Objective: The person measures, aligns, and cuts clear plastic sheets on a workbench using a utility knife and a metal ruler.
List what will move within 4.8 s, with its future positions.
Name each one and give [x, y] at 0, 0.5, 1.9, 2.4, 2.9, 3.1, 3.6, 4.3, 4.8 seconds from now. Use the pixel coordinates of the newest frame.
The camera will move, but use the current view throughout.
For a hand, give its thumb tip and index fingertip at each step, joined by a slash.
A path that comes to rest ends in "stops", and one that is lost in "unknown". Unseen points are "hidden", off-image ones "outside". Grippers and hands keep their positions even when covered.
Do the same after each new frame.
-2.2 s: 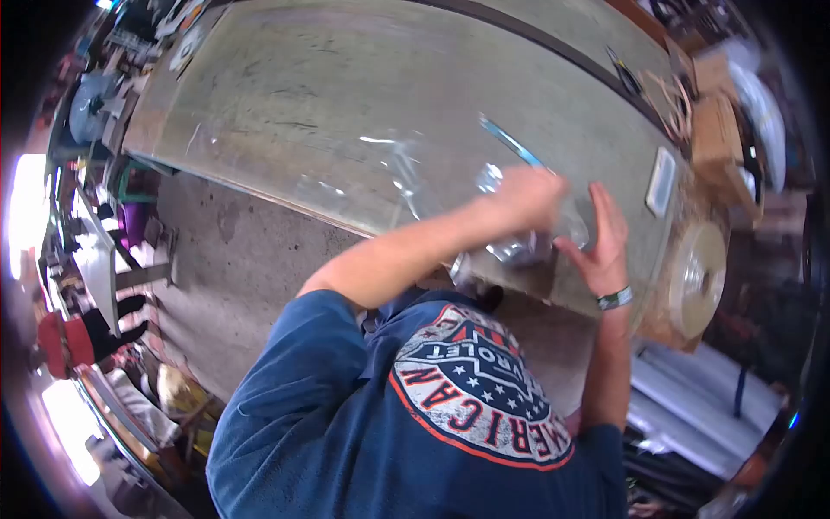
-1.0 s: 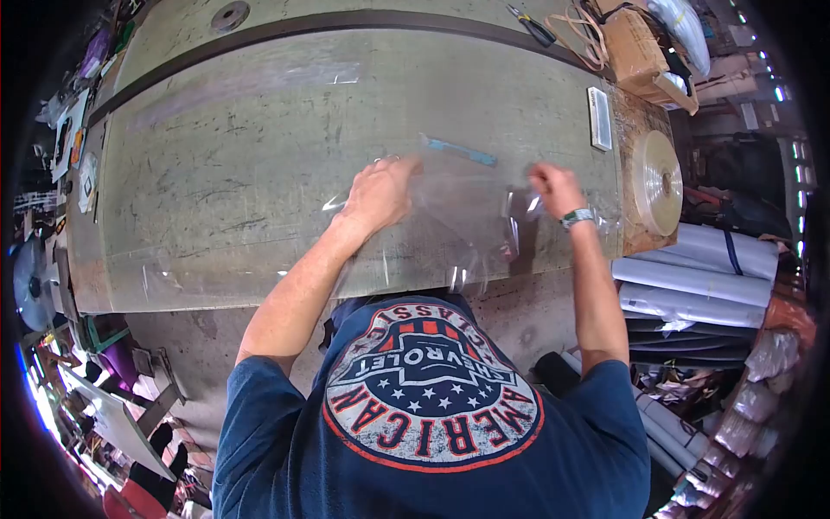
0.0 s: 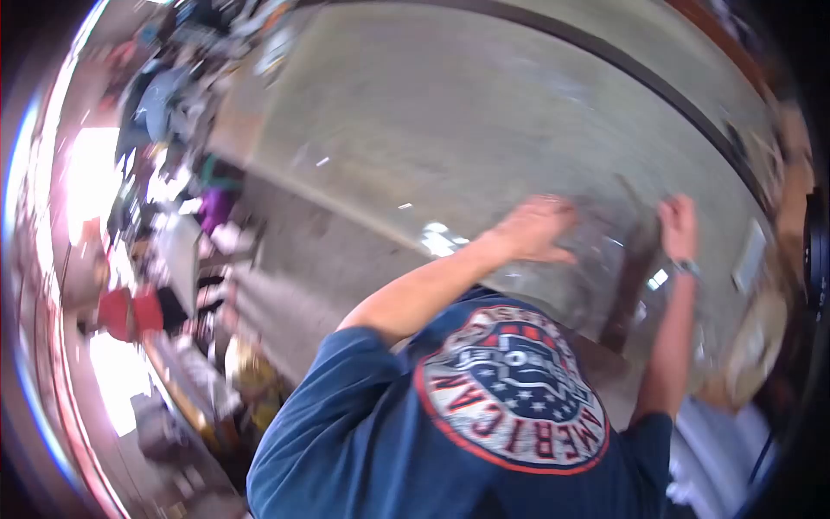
blue utility knife: [599, 172] [558, 134] stops
clear plastic strip: [447, 234] [364, 199] [271, 158] [276, 157] [274, 156] [275, 157] [319, 178] [346, 188] [356, 193]
left hand: [569, 258]/[574, 220] [317, 162]/[300, 145] [252, 151]/[247, 145] [254, 150]/[249, 145] [250, 148]/[248, 143] [254, 150]/[248, 145] [258, 147]/[256, 144] stops
right hand: [665, 204]/[670, 206] [563, 157]/[574, 136] [296, 166]/[302, 169] [311, 168]/[317, 170] [310, 167]/[315, 168] [307, 170]/[314, 170] [410, 216]/[418, 222] [457, 230]/[469, 236] [455, 229]/[470, 234]

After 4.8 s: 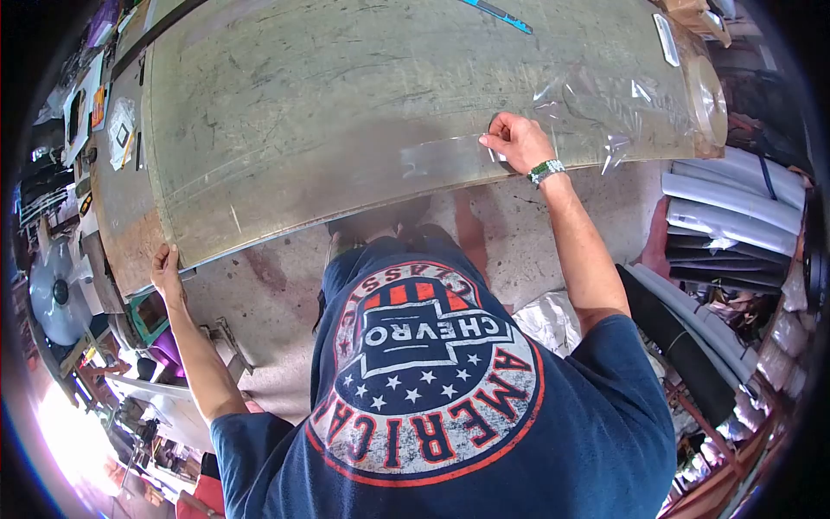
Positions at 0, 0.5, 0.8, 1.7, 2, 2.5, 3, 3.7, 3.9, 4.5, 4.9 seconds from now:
blue utility knife: [498, 14] [498, 14] [498, 14] [498, 14] [498, 14] [498, 14] [493, 15] [532, 28] [542, 34] [511, 180] [504, 174]
clear plastic strip: [335, 189] [330, 184] [324, 184] [338, 168] [342, 156] [354, 173] [343, 173] [341, 183] [345, 182] [339, 182] [334, 190]
left hand: [172, 247]/[168, 245] [173, 244]/[169, 243] [170, 245]/[164, 243] [462, 141]/[482, 131] [465, 142]/[487, 128] [462, 143]/[485, 135] stops
right hand: [482, 141]/[496, 137] [484, 140]/[500, 121] [483, 139]/[502, 120] [483, 138]/[511, 95] [489, 137]/[533, 92] [499, 139]/[535, 91] [519, 41]/[529, 31] [525, 21]/[532, 28] [523, 24]/[534, 48] [505, 166]/[503, 160] [496, 160]/[494, 156]

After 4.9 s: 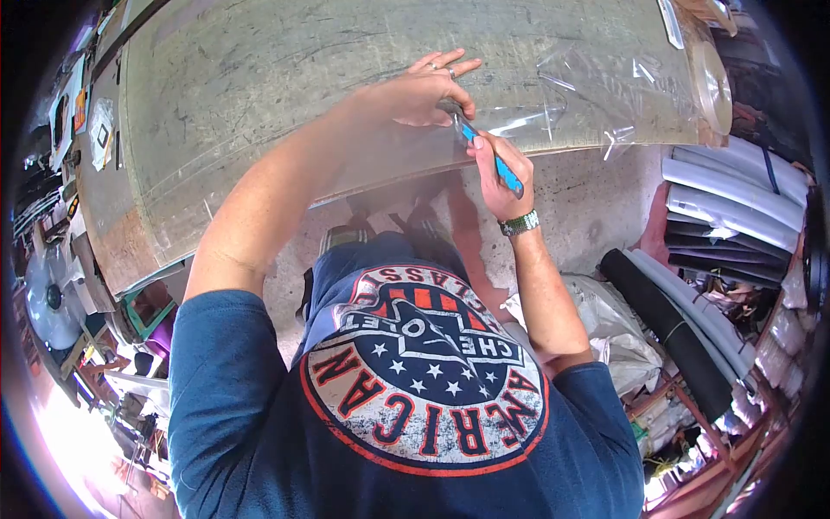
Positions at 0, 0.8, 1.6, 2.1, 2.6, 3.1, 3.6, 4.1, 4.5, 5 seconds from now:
blue utility knife: [489, 157] [488, 173] [525, 69] [531, 80] stops
clear plastic strip: [305, 179] [306, 175] [319, 162] [301, 160] [293, 163] [304, 127] outside outside outside outside
left hand: [443, 122]/[466, 115] [439, 122]/[466, 116] [407, 118]/[398, 99] [387, 72]/[382, 66] [353, 134]/[342, 117] [306, 92]/[310, 67] [158, 35]/[161, 40] [167, 19]/[158, 15] [151, 30]/[142, 32] [480, 73]/[486, 59]
right hand: [479, 142]/[477, 137] [476, 163]/[475, 158] [556, 70]/[516, 61] [411, 60]/[407, 61] [391, 101]/[389, 72] [406, 55]/[416, 51] outside outside outside [549, 96]/[560, 80]

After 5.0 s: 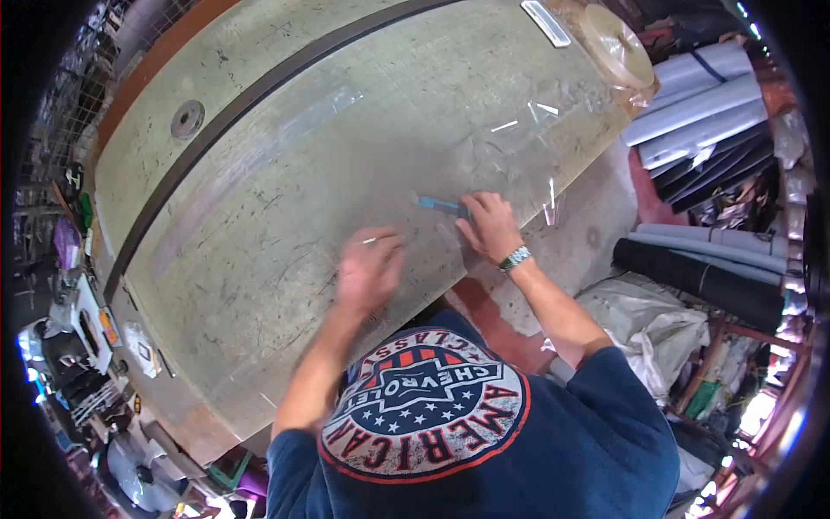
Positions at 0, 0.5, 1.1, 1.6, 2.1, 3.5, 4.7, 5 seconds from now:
blue utility knife: [446, 206] [425, 208] [401, 197] stops
long clear plastic film: [525, 156] [538, 158] [508, 203] [318, 353] [269, 403] [294, 385] [322, 362] [333, 338]
left hand: [400, 256]/[398, 243] [511, 202]/[503, 193] [455, 250]/[450, 244] [278, 380]/[275, 377] [224, 427]/[222, 424] [228, 419]/[223, 420] [226, 416]/[215, 417] [290, 348]/[270, 337]
right hand: [465, 223]/[467, 203] [447, 228]/[451, 223] [472, 329]/[447, 314] [360, 339]/[367, 327] [350, 323]/[357, 319] [411, 279]/[422, 271] [419, 271]/[440, 251] [420, 271]/[440, 251]

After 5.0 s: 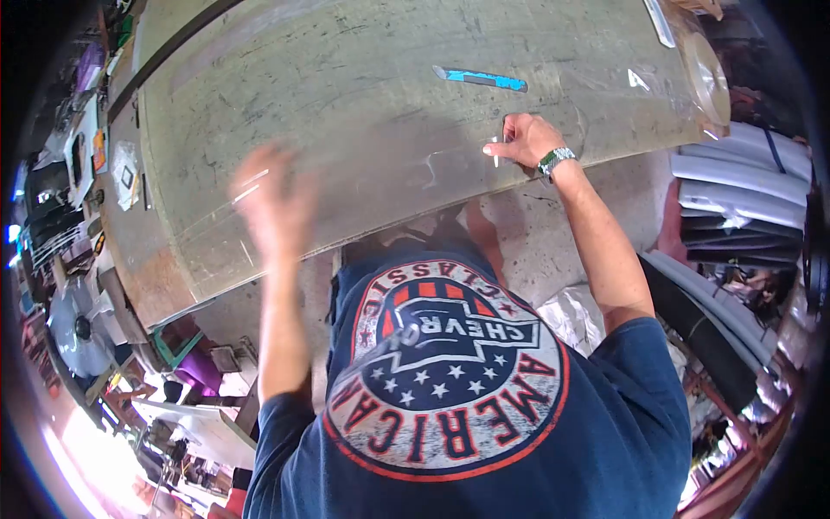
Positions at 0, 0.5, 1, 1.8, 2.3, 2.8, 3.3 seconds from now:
blue utility knife: [482, 79] [482, 79] [488, 77] [519, 69] [551, 54] [526, 198] [512, 184]
long clear plastic film: [357, 195] [385, 190] [367, 197] [381, 192] [380, 199] [374, 204] [370, 206]
left hand: [309, 177]/[291, 154] [465, 161]/[480, 150] stops
right hand: [487, 152]/[513, 143] [495, 148]/[510, 140] [522, 89]/[525, 82] [541, 96]/[552, 98] [547, 45]/[546, 55] [524, 191]/[518, 179] [507, 179]/[505, 166]

